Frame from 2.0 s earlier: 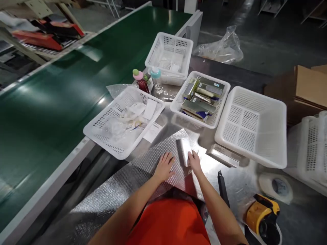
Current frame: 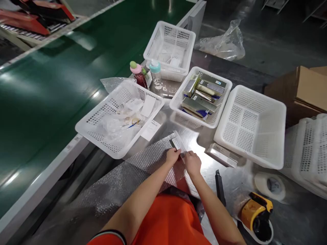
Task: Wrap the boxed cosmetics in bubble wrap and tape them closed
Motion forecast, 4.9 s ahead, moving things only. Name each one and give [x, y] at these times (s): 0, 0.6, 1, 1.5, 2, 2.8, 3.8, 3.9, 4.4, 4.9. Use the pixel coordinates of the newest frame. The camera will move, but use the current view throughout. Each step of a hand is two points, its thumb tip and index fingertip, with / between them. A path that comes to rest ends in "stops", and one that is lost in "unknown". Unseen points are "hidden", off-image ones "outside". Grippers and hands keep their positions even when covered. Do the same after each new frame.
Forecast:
silver cosmetics box: [179, 150] [178, 149] [177, 150] [178, 151] [177, 152] [174, 150] [170, 156] [170, 157] [169, 155] [177, 150]
bubble wrap sheet: [162, 158] [160, 159] [159, 160] [162, 158] [162, 158] [160, 159] [158, 162] [158, 163] [159, 162] [168, 158]
left hand: [180, 150]/[179, 155] [167, 165]/[169, 155] [166, 165]/[169, 156] [177, 152]/[177, 157] [176, 151]/[176, 157] [172, 155]/[171, 153] unknown
right hand: [187, 156]/[185, 157] [180, 156]/[181, 152] [181, 153]/[184, 148] [187, 154]/[186, 156] [178, 170]/[174, 161] [177, 157]/[180, 152] [175, 166]/[177, 161] [175, 163]/[176, 162] [171, 164]/[176, 157] [179, 158]/[183, 152]

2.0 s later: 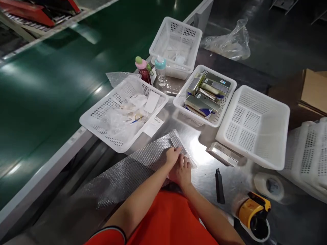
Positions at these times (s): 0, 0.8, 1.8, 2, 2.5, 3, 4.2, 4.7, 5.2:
silver cosmetics box: [178, 150] [175, 147] [172, 153] [172, 154] [171, 152] [178, 148] [177, 152] stops
bubble wrap sheet: [163, 155] [161, 156] [159, 159] [160, 159] [160, 158] [170, 155] [169, 158] [169, 159] [173, 153]
black utility knife: [220, 186] [220, 186] [220, 186] [220, 186] [220, 186] [220, 186] [220, 186] [201, 168] [163, 148]
right hand: [179, 167]/[175, 158] [179, 155]/[181, 150] [177, 163]/[179, 159] [177, 160]/[178, 159] [172, 161]/[178, 154] [181, 156]/[185, 150] [194, 164]/[199, 155] [198, 171]/[197, 166] [164, 151]/[165, 151]

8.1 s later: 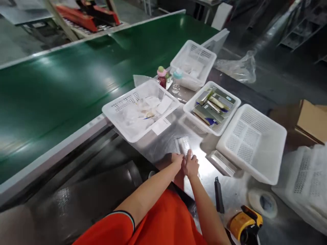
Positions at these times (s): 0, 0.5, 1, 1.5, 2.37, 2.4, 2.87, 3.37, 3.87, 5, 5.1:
silver cosmetics box: [184, 151] [184, 154] [179, 160] [180, 160] [182, 161] [181, 161] [181, 161] [176, 165] [172, 167] [182, 184] [185, 186]
bubble wrap sheet: [184, 151] [186, 154] [181, 161] [181, 161] [182, 161] [182, 161] [182, 162] [178, 165] [174, 169] [186, 189] [190, 190]
yellow tape dispenser: [246, 225] [246, 225] [248, 233] [199, 188] [184, 179] [184, 180] [182, 187] [183, 187] [187, 197] [213, 227] [219, 230]

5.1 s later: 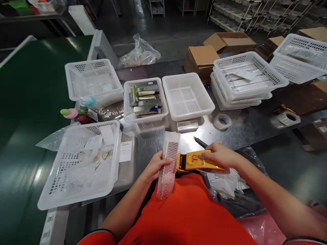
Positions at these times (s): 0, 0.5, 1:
silver cosmetics box: [168, 165] [179, 155] hidden
bubble wrap sheet: [168, 165] [179, 155] hidden
yellow tape dispenser: [198, 162] [206, 149] [224, 139]
left hand: [174, 161]/[171, 154] [179, 152]/[177, 145] unknown
right hand: [198, 156]/[206, 162] [209, 146]/[216, 150] [220, 143]/[223, 141]

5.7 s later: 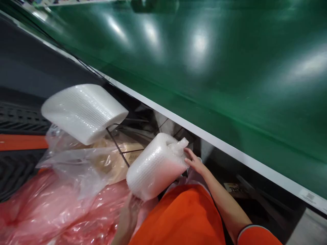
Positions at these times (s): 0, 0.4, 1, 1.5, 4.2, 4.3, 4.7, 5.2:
left hand: [134, 190]/[137, 190] [129, 185]/[135, 184] [138, 184]/[141, 184] [145, 191]/[144, 192] unknown
right hand: [183, 158]/[182, 147] [181, 172]/[181, 155] [192, 157]/[187, 151] [191, 154]/[191, 148] unknown

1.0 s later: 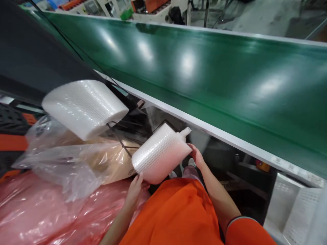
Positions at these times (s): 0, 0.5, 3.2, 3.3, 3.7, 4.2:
left hand: [145, 171]/[146, 173] [151, 179]/[149, 180] unknown

